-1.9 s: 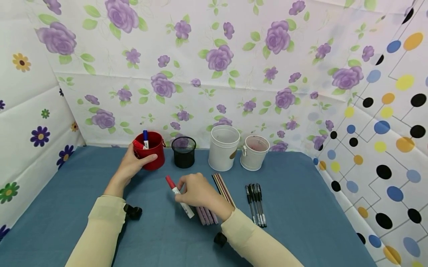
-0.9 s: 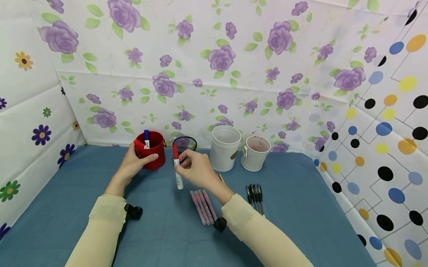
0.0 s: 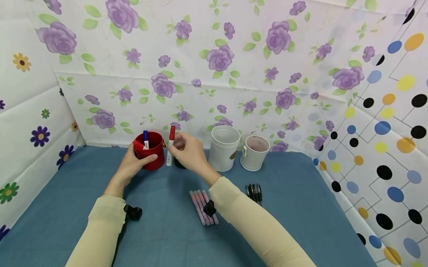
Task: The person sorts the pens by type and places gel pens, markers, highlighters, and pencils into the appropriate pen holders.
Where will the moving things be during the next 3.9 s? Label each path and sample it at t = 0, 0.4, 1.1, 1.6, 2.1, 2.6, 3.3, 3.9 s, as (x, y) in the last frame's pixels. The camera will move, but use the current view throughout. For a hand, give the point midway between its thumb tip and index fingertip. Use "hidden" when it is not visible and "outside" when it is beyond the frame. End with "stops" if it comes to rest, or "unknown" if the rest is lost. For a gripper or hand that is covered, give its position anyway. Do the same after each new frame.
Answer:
white marker with red cap: (171, 145) (166, 135) (159, 130) (154, 132) (152, 140) (141, 148) stops
left hand: (147, 146) (147, 146) (147, 146) (148, 146) (147, 146) (147, 146) (144, 140) (143, 134)
right hand: (170, 144) (165, 133) (158, 128) (154, 130) (153, 141) (154, 142) (184, 148) (199, 160)

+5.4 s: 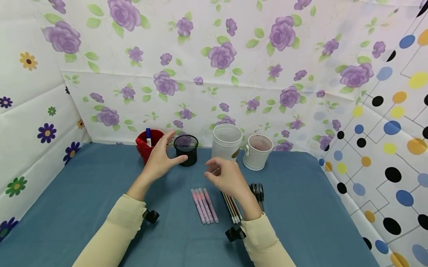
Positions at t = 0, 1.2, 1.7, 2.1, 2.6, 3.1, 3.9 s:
right hand: (203, 169) (204, 174) (200, 179) (194, 188) (194, 196) (196, 201) (195, 203)

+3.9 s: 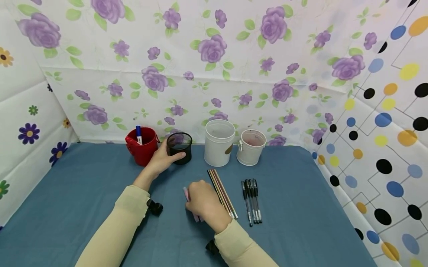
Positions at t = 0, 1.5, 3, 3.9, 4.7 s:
pink highlighter: (190, 204) (186, 203) (196, 162) (194, 155) (184, 137)
right hand: (188, 202) (184, 202) (193, 165) (192, 156) (182, 133)

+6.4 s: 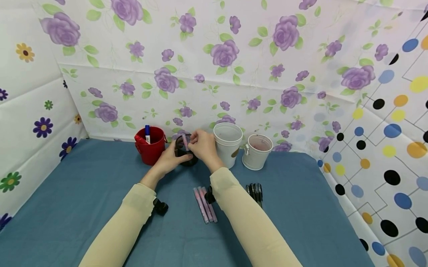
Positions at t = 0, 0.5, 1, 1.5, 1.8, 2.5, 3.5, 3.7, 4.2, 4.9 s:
pink highlighter: (201, 205) (201, 205) (201, 205) (201, 205) (201, 205) (200, 206) (195, 208) (194, 207) (194, 198) (194, 187)
right hand: (189, 141) (187, 143) (190, 167) (195, 187) (196, 192) (196, 199) (190, 203) (188, 200) (189, 192) (191, 181)

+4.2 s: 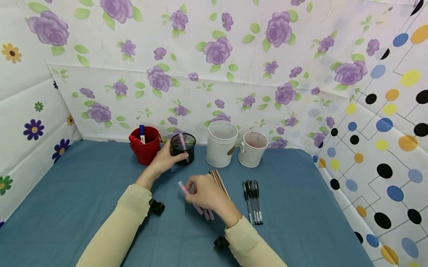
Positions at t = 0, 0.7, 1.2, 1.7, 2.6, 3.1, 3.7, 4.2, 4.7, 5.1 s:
pink highlighter: (190, 197) (190, 186) (192, 174) (194, 169) (192, 157) (188, 145) (182, 130) (182, 137) (182, 142) (183, 142)
right hand: (185, 191) (186, 180) (190, 170) (192, 166) (191, 152) (187, 140) (181, 125) (180, 131) (181, 136) (182, 139)

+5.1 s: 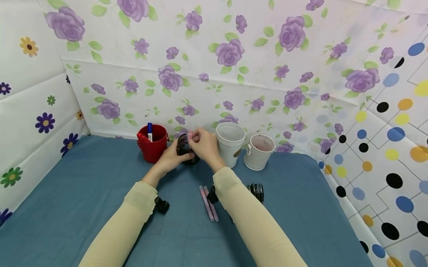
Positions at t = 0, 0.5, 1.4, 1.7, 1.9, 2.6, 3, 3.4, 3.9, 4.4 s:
right hand: (189, 138) (188, 139) (192, 144) (195, 154) (197, 163) (200, 184) (201, 189) (203, 193) (198, 198) (195, 201)

